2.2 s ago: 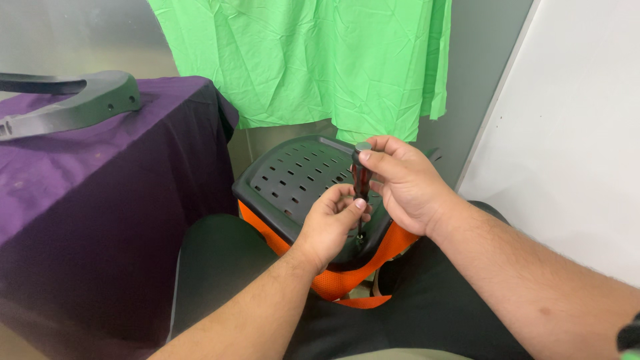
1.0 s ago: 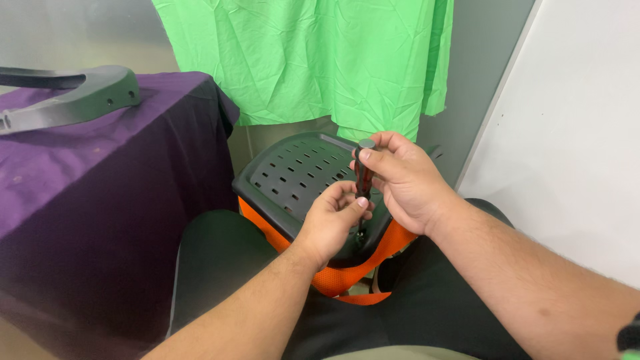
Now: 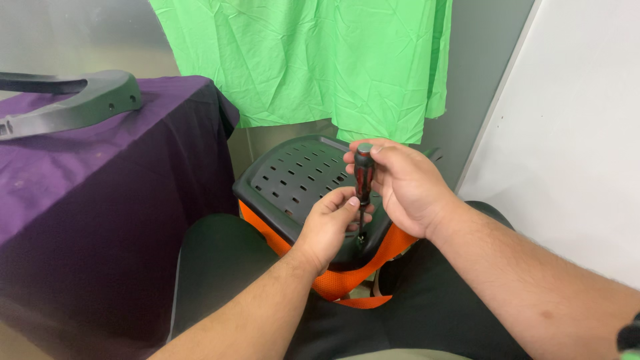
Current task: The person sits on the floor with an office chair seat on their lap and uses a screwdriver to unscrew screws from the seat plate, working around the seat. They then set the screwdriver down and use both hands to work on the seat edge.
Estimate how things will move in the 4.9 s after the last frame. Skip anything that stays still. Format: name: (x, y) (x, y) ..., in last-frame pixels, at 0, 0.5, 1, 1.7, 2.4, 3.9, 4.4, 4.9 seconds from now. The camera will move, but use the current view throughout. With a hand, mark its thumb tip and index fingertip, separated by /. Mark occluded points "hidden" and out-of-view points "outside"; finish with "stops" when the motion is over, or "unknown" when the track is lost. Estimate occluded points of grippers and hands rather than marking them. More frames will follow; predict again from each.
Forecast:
left hand: (356, 199)/(366, 195) (360, 203)/(367, 198) (363, 201)/(366, 193) (363, 235)/(356, 234) (371, 205)/(368, 194) (364, 201)/(373, 192) (374, 206)/(366, 189) (369, 194)/(372, 184)
right hand: (374, 148)/(354, 146) (369, 152)/(359, 142) (355, 156)/(356, 146) (360, 173)/(341, 151) (357, 155)/(352, 160) (373, 148)/(355, 147) (367, 147)/(367, 146) (378, 139)/(362, 144)

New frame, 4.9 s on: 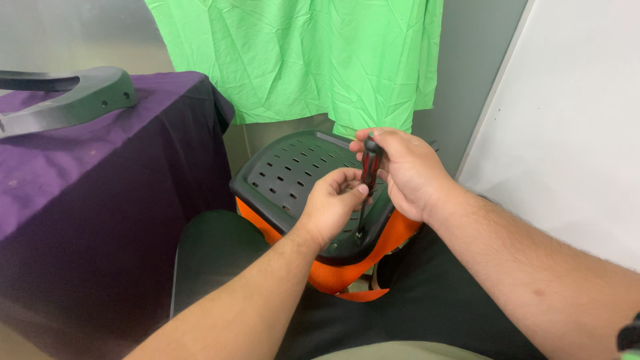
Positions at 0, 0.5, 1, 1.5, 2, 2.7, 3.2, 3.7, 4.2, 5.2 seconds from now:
left hand: (368, 186)/(370, 177) (363, 190)/(371, 186) (365, 191)/(375, 187) (369, 193)/(369, 187) (370, 194)/(371, 188) (363, 192)/(367, 185) (360, 193)/(370, 187) (363, 191)/(374, 185) (362, 191)/(368, 188) (348, 184)/(364, 186)
right hand: (376, 131)/(360, 136) (377, 136)/(358, 140) (377, 132)/(363, 141) (373, 131)/(364, 136) (373, 129)/(363, 136) (371, 136)/(359, 144) (374, 135)/(358, 142) (375, 135)/(357, 140) (366, 138)/(361, 138) (361, 153)/(360, 138)

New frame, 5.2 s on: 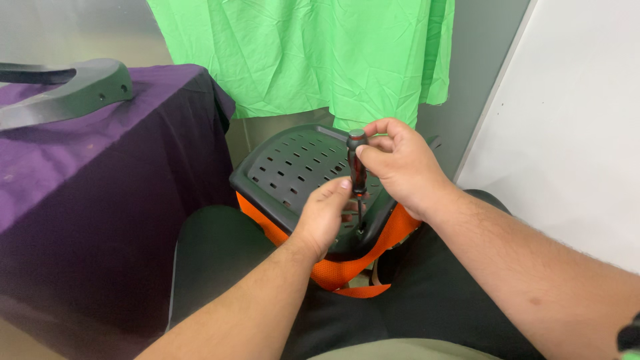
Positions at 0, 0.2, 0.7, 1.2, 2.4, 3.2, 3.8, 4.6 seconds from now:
red and black screwdriver: (358, 172) (366, 174) (373, 176) (367, 199) (371, 199) (381, 192) (408, 152) (415, 149)
black perforated and orange chair seat: (314, 186) (314, 186) (316, 188) (320, 188) (322, 186) (329, 185) (323, 178) (325, 176)
left hand: (347, 182)/(363, 184) (319, 177)/(333, 184) (322, 228)/(308, 218) (327, 230)/(318, 224) (327, 218)/(334, 224) (372, 211)/(364, 208) (399, 189)/(390, 171) (400, 173)/(404, 158)
right hand: (360, 150)/(359, 135) (359, 154)/(357, 150) (368, 164)/(371, 155) (365, 195)/(366, 185) (371, 194)/(372, 185) (378, 182)/(379, 176) (412, 160)/(412, 143) (413, 166)/(411, 140)

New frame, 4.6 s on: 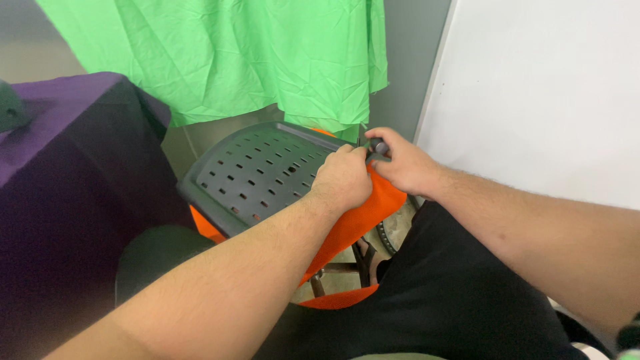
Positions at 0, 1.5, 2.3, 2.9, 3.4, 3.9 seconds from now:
red and black screwdriver: (372, 147) (337, 174) (327, 176) (374, 184) (366, 187) (340, 192)
black perforated and orange chair seat: (280, 188) (304, 193) (318, 200) (308, 184) (309, 186) (320, 190)
left hand: (359, 174)/(362, 157) (315, 182)/(316, 174) (308, 197)/(319, 191) (358, 196)/(366, 194) (349, 198)/(355, 192) (330, 203)/(329, 192)
right hand: (372, 165)/(368, 137) (342, 187)/(324, 167) (325, 187)/(321, 166) (367, 200)/(360, 176) (357, 202)/(355, 183) (335, 209)/(326, 187)

